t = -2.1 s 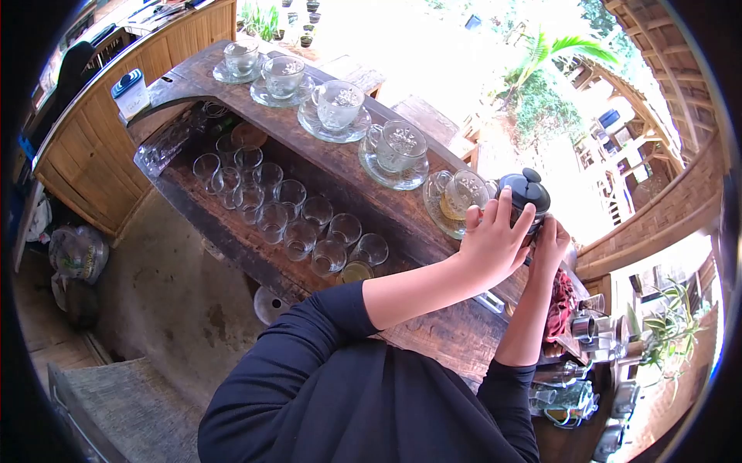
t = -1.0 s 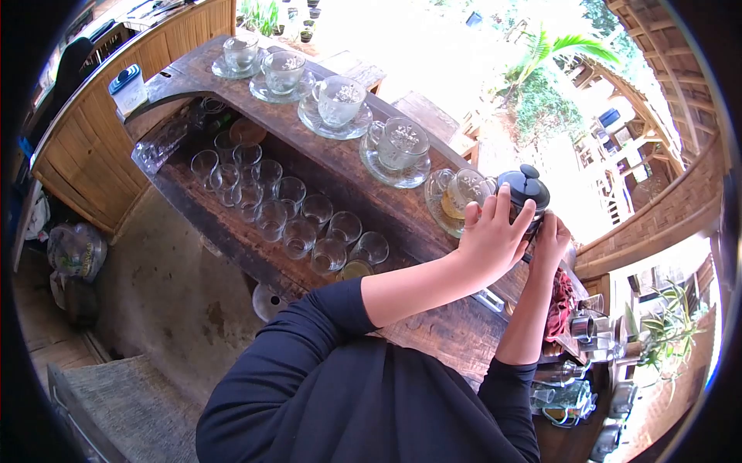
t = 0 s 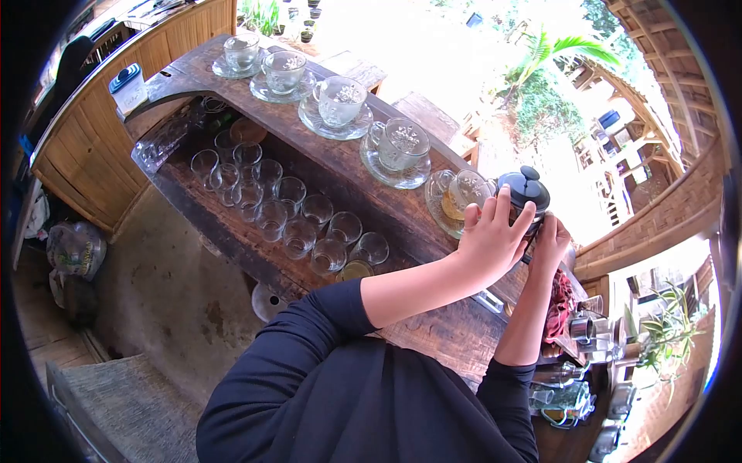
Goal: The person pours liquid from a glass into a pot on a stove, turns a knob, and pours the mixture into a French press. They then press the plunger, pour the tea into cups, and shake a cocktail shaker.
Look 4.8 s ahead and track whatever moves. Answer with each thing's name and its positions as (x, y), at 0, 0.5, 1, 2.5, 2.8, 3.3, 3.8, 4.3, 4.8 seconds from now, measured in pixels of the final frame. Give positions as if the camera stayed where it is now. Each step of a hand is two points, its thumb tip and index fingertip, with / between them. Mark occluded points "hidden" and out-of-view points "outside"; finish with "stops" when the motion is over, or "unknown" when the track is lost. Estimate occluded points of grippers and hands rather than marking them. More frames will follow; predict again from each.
glass French press with black frame and lid: (519, 212) (520, 212) (524, 216) (525, 247) (529, 249) (533, 263) (455, 246) (461, 225) (442, 193)
left hand: (520, 242)/(529, 204) (521, 242)/(530, 203) (523, 246)/(534, 208) (533, 293)/(558, 261) (532, 298)/(561, 264) (517, 320)/(558, 282) (413, 305)/(467, 250) (429, 276)/(475, 225) (413, 183)/(453, 180)
right hand: (549, 213)/(538, 226) (549, 212)/(539, 227) (552, 217)/(540, 231) (552, 259)/(549, 249) (553, 261)/(547, 250) (552, 286)/(544, 276) (497, 283)/(482, 266) (498, 263)/(484, 249) (484, 217)/(463, 227)

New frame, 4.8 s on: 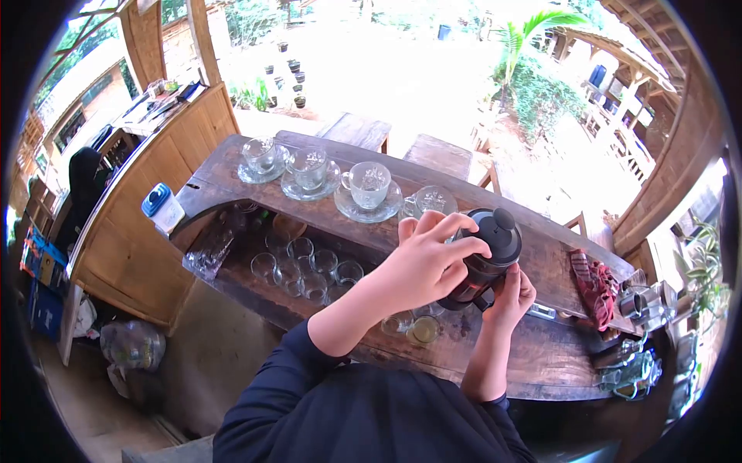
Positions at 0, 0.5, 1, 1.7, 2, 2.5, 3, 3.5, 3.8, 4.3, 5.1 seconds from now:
glass French press with black frame and lid: (478, 259) (445, 246) (435, 236) (436, 239) (435, 241) (436, 240) stops
left hand: (455, 264)/(483, 255) (423, 234)/(445, 227) (396, 210)/(432, 206) (394, 203)/(432, 199) (394, 201)/(431, 198) (393, 203)/(431, 197) (394, 205)/(431, 201) (402, 208)/(433, 202) (401, 208)/(430, 199) (396, 208)/(423, 185) (393, 205)/(400, 198)
right hand: (514, 262)/(500, 275) (488, 245)/(473, 261) (479, 226)/(470, 252) (478, 214)/(477, 251) (476, 213)/(474, 248) (474, 212)/(478, 248) (471, 213)/(481, 249) (475, 213)/(482, 246) (473, 214)/(478, 245) (474, 212)/(477, 243) (476, 209)/(479, 238)

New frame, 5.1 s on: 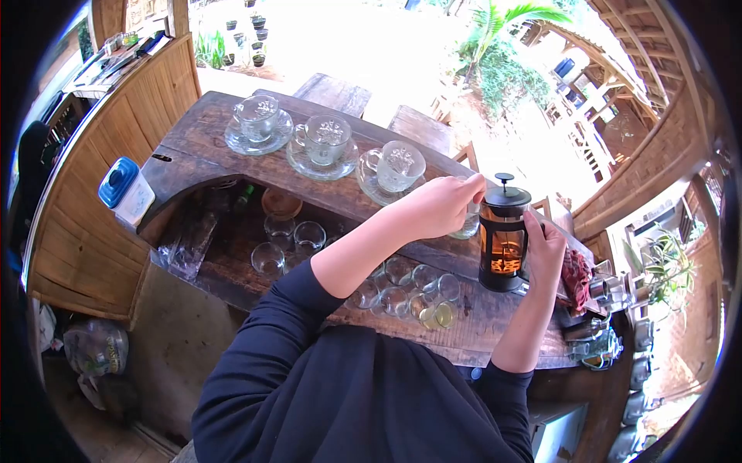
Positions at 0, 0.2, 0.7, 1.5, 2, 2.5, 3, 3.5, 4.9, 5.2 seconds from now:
glass French press with black frame and lid: (503, 240) (504, 239) (505, 239) (505, 234) (506, 237) (506, 240) (505, 241) (540, 246) (553, 266) (555, 261)
left hand: (463, 203)/(471, 197) (461, 203)/(470, 197) (461, 203)/(469, 198) (461, 200)/(471, 196) (464, 201)/(475, 199) (463, 203)/(473, 201) (465, 200)/(476, 199) (510, 201)/(525, 204) (523, 227)/(534, 231) (527, 220)/(541, 224)
right hand: (529, 214)/(530, 240) (528, 212)/(529, 238) (527, 211)/(529, 237) (527, 204)/(536, 235) (530, 208)/(537, 239) (529, 211)/(535, 239) (529, 213)/(532, 242) (576, 225)/(568, 249) (577, 242)/(575, 272) (586, 243)/(577, 269)

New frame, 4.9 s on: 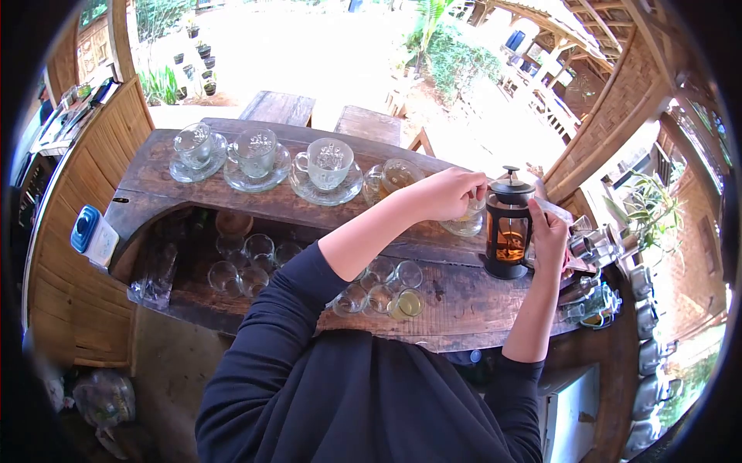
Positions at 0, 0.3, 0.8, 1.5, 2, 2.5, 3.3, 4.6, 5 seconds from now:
glass French press with black frame and lid: (508, 229) (504, 223) (424, 204) (350, 188) (347, 184) (350, 183) (357, 182) (360, 179) (361, 177)
left hand: (462, 195)/(476, 197) (456, 186)/(474, 186) (338, 169)/(368, 164) (267, 169)/(284, 160) (269, 167)/(285, 158) (269, 165)/(284, 158) (271, 171)/(287, 162) (278, 170)/(293, 163) (278, 168)/(295, 144)
right hand: (531, 199)/(537, 231) (538, 197)/(535, 227) (463, 162)/(475, 203) (366, 133)/(391, 165) (354, 132)/(379, 166) (354, 134)/(376, 162) (355, 132)/(384, 160) (346, 131)/(377, 154) (348, 128)/(376, 151)

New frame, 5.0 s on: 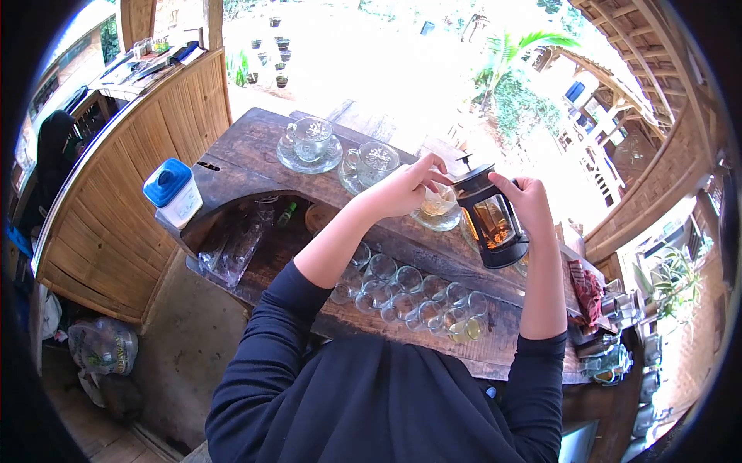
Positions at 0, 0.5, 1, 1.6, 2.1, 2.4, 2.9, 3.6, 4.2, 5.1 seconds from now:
glass French press with black frame and lid: (490, 216) (491, 215) (493, 216) (489, 218) (477, 208) (448, 188) (404, 162) (398, 159) stops
left hand: (418, 189)/(440, 173) (419, 186)/(442, 171) (420, 185)/(443, 173) (423, 183)/(450, 171) (432, 191)/(443, 164) (377, 166)/(397, 148) (332, 131)/(351, 125) (338, 130)/(365, 131) (338, 127)/(362, 132) (343, 132)/(377, 130)
right hand: (491, 175)/(501, 198) (492, 174)/(502, 196) (493, 176)/(504, 198) (503, 180)/(516, 212) (508, 166)/(514, 198) (478, 142)/(483, 176) (419, 113)/(433, 149) (402, 111)/(420, 145) (401, 114)/(418, 145) (403, 117)/(421, 147)

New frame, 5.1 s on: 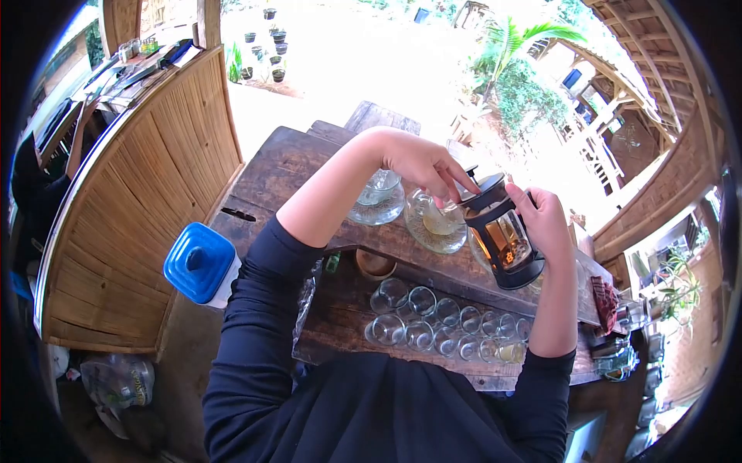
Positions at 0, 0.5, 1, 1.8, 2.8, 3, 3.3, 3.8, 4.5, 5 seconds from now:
glass French press with black frame and lid: (501, 231) (501, 232) (503, 232) (504, 231) (505, 232) (505, 232) (501, 232) (479, 195) (440, 175) (436, 173)
left hand: (442, 197)/(475, 193) (444, 198)/(476, 193) (448, 207)/(472, 192) (442, 202)/(477, 193) (447, 205)/(475, 193) (449, 205)/(475, 193) (454, 191)/(478, 187) (438, 136)/(448, 134) (400, 130)/(384, 140) (392, 134)/(377, 147)
right hand: (509, 184)/(518, 214) (509, 186)/(518, 214) (509, 185)/(522, 216) (510, 186)/(516, 205) (510, 185)/(523, 214) (510, 186)/(528, 217) (515, 185)/(529, 219) (504, 134)/(507, 172) (438, 121)/(458, 144) (424, 124)/(446, 138)

